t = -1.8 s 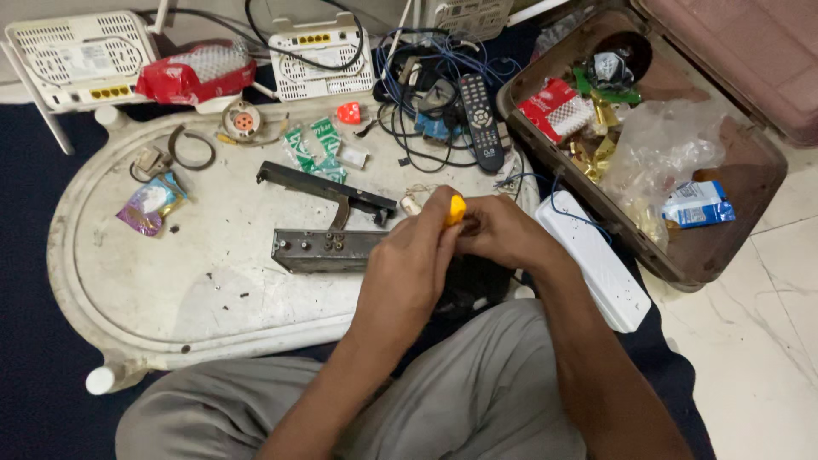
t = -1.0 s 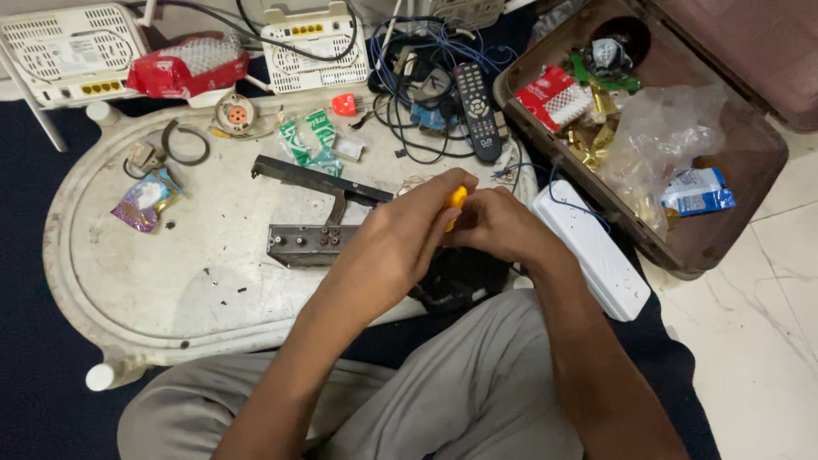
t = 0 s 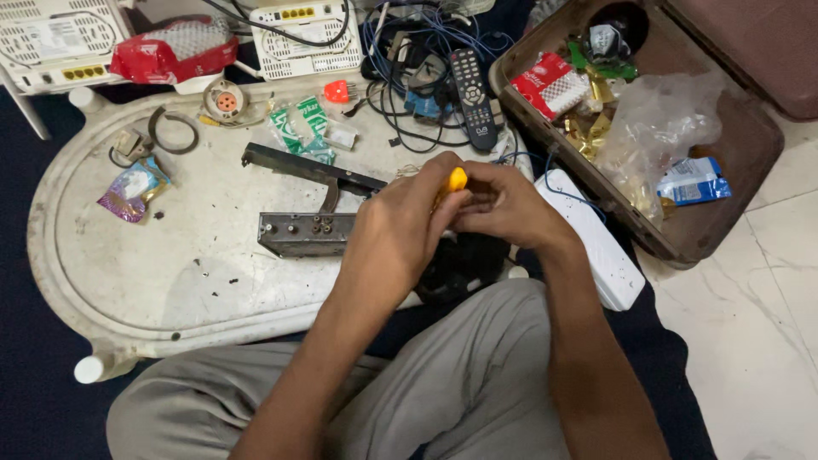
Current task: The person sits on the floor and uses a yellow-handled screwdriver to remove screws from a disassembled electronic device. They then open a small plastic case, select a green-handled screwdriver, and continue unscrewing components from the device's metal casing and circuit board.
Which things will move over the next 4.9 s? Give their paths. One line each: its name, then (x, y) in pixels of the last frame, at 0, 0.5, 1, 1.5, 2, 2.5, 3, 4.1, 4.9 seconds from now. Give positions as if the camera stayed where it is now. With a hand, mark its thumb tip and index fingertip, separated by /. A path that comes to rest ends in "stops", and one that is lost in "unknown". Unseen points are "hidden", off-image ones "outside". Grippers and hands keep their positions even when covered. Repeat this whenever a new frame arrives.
yellow-handled screwdriver: (455, 183) (474, 172) (466, 171) (465, 173) (463, 174) (465, 173) (464, 174) (456, 173) (438, 172)
left hand: (464, 197)/(453, 158) (396, 192)/(392, 157) (415, 233)/(422, 215) (418, 232)/(429, 218) (423, 229)/(428, 219) (422, 229)/(429, 218) (407, 229)/(430, 216) (402, 235)/(433, 220) (408, 231)/(430, 220)
right hand: (457, 223)/(445, 187) (463, 204)/(460, 178) (455, 193)/(448, 171) (454, 196)/(446, 172) (451, 198)/(445, 173) (453, 196)/(444, 174) (455, 197)/(444, 177) (450, 196)/(440, 173) (439, 199)/(425, 162)

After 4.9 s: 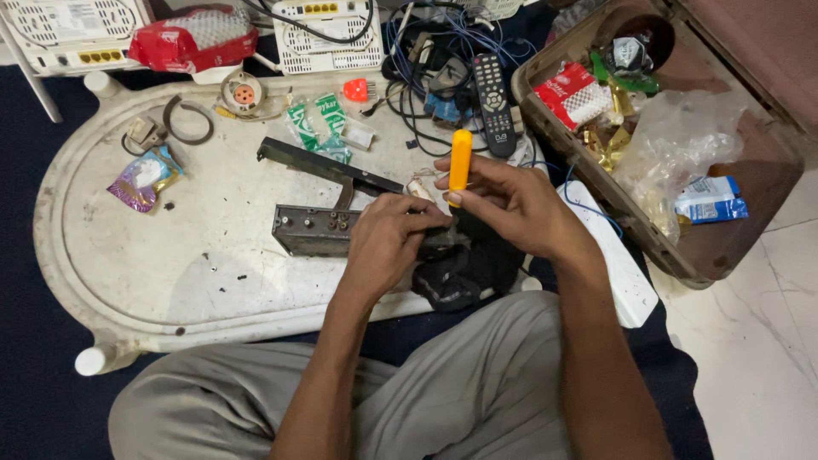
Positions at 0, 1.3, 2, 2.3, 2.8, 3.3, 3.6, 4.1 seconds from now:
yellow-handled screwdriver: (459, 172) (443, 189) (454, 186) (453, 187) (456, 184) (451, 192) (453, 192) (457, 184)
left hand: (423, 231)/(446, 220) (443, 234)/(436, 217) (445, 234)/(438, 217) (443, 234)/(437, 216) (449, 235)/(439, 216) (450, 236)/(439, 220) (447, 234)/(440, 223) (430, 219)/(436, 206)
right hand: (459, 200)/(446, 162) (435, 217)/(440, 187) (438, 216)/(454, 183) (438, 214)/(453, 184) (442, 215)/(454, 185) (441, 222)/(460, 194) (447, 223)/(455, 199) (455, 213)/(444, 183)

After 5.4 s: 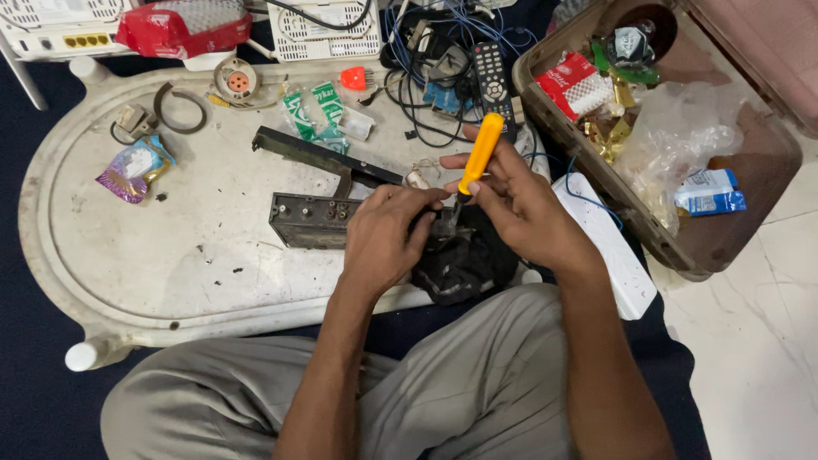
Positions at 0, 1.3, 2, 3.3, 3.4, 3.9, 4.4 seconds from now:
yellow-handled screwdriver: (478, 160) (462, 159) (472, 177) (478, 193) (473, 192) (433, 173) (427, 159)
left hand: (430, 216)/(441, 194) (467, 188)/(462, 121) (470, 185)/(476, 133) (491, 205)/(472, 166) (486, 200)/(463, 161) (436, 180)/(430, 124) (424, 165)/(428, 122)
right hand: (474, 187)/(467, 128) (464, 201)/(456, 155) (466, 229)/(466, 211) (476, 221)/(478, 212) (475, 221)/(465, 208) (459, 222)/(456, 213) (456, 216)/(453, 209)

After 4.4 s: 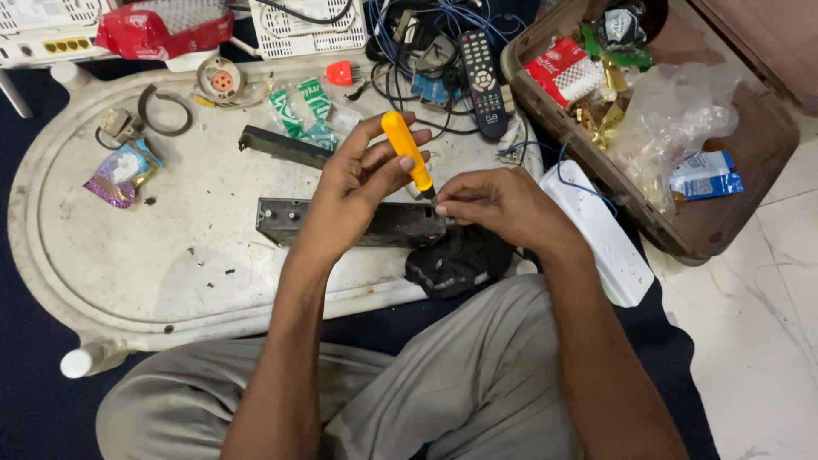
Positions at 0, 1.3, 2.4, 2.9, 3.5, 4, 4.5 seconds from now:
yellow-handled screwdriver: (409, 155) (431, 167) (435, 188) (414, 174) (437, 185) (439, 209) (411, 179)
left hand: (406, 161)/(409, 117) (425, 186)/(428, 143) (446, 206)/(419, 164) (417, 197)/(426, 152) (440, 205)/(440, 168) (446, 226)/(444, 192) (433, 203)/(413, 187)
right hand: (443, 212)/(441, 204) (443, 221)/(448, 208) (453, 222)/(446, 209) (441, 222)/(444, 214) (453, 222)/(450, 203) (457, 224)/(450, 204) (446, 213)/(440, 191)

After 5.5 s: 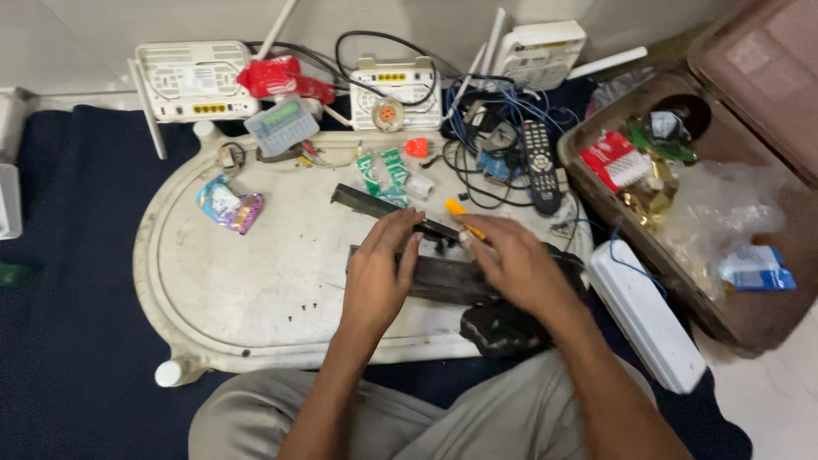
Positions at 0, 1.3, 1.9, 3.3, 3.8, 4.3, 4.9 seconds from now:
clear plastic screwdriver bit case: (282, 126) (281, 132) (303, 141) (472, 247) (455, 258) (482, 257) (476, 255)
dark metal device casing: (441, 277) (384, 276) stops
left hand: (417, 236)/(419, 214) (294, 148)/(248, 144) (310, 165)/(265, 144) (459, 300)/(426, 214) (454, 295)/(422, 230) (453, 280)/(432, 259) (478, 300)/(462, 260)
right hand: (472, 246)/(463, 217) (337, 224)/(344, 179) (349, 221)/(363, 178) (479, 292)/(499, 197) (461, 300)/(471, 218) (518, 242)/(460, 220) (535, 222)/(445, 223)

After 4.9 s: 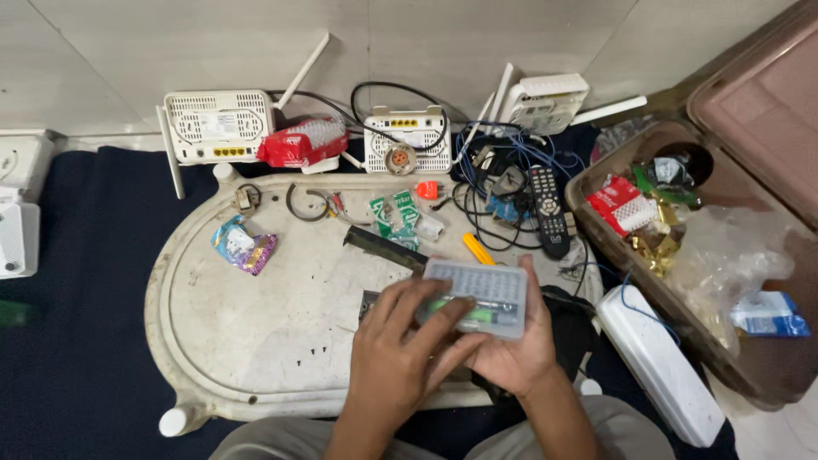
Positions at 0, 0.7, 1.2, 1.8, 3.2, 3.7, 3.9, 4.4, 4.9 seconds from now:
clear plastic screwdriver bit case: (474, 298) (473, 288) (471, 285) (456, 291) (461, 317) (462, 298) (450, 318) (455, 310) (475, 283)
left hand: (477, 339)/(461, 299) (466, 321)/(461, 288) (461, 330)/(466, 285) (452, 318)/(444, 309) (445, 326)/(442, 315) (461, 337)/(454, 315) (428, 310)/(418, 293) (396, 294)/(399, 272) (453, 322)/(425, 285)
right hand: (532, 259)/(445, 260) (536, 257)/(443, 261) (536, 258)/(436, 259) (514, 267)/(431, 264) (515, 290)/(441, 285) (532, 280)/(430, 267) (506, 286)/(416, 293) (514, 287)/(436, 273) (551, 267)/(478, 242)

